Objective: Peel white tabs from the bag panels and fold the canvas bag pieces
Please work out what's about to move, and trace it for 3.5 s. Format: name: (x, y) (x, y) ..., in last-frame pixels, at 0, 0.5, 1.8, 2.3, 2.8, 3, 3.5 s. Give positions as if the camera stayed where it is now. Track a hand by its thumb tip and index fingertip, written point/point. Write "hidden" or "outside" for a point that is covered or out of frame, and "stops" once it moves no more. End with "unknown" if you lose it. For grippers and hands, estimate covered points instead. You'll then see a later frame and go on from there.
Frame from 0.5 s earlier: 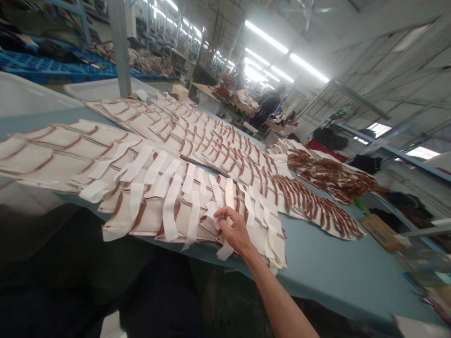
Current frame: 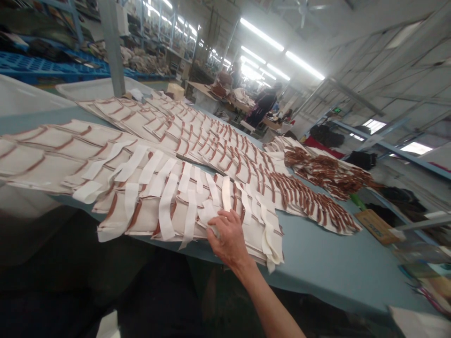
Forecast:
white fabric strip: hidden hidden (56, 321) (19, 285) (0, 295) outside outside
right hand: (210, 229)/(208, 229) (229, 243)/(226, 239) (70, 293)/(78, 315) (20, 246)/(35, 288) outside/(26, 290) outside/(27, 308) (133, 310)/outside

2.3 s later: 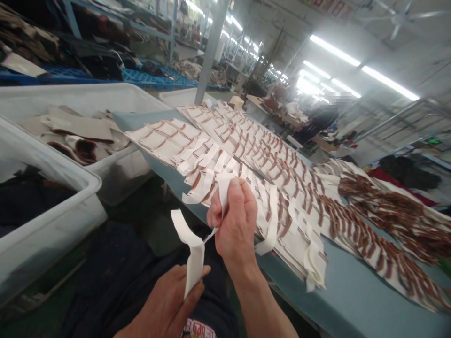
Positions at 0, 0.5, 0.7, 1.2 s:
bunch of white fabric strips: (193, 252) (195, 245) (192, 236) (187, 242)
white fabric strip: (223, 192) (220, 193) (215, 196) (222, 287)
left hand: (199, 289)/(208, 270) (202, 255)/(213, 251) (200, 237)/(202, 256) (193, 239)/(196, 241)
right hand: (231, 175)/(224, 198) (228, 173)/(221, 197) (226, 183)/(219, 205) (243, 235)/(218, 265)

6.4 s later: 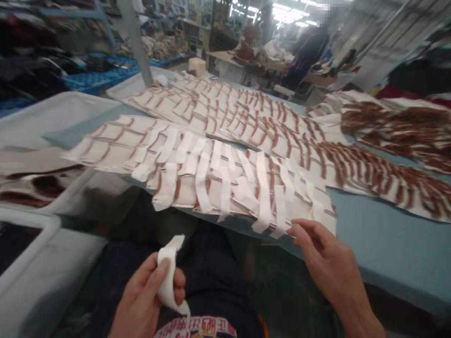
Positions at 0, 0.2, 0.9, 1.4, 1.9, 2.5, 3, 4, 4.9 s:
bunch of white fabric strips: hidden (152, 276) (85, 316) (75, 322) (80, 315) (77, 300) (91, 290) (145, 286) (65, 314)
white fabric strip: hidden hidden hidden hidden hidden hidden (119, 292) (126, 328) (107, 266)
right hand: (287, 228)/(284, 227) (208, 283)/(204, 256) (74, 325)/outside outside (108, 321)/outside (116, 304)/(112, 324) (118, 289)/(126, 301) (124, 292)/(141, 304) (138, 303)/(157, 246)

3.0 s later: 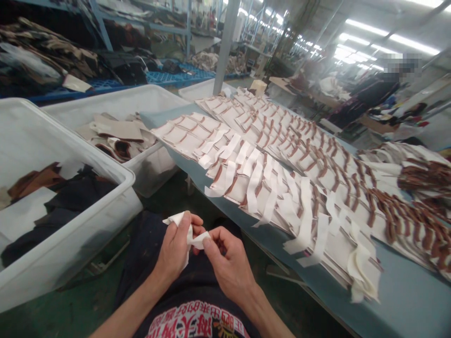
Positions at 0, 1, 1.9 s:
bunch of white fabric strips: (182, 230) (220, 244) (179, 236)
white fabric strip: (200, 240) (280, 247) (202, 217)
left hand: (193, 210)/(201, 226) (235, 258)/(245, 266) (228, 239)/(239, 225)
right hand: (204, 237)/(203, 249) (291, 224)/(281, 240) (234, 249)/(228, 219)

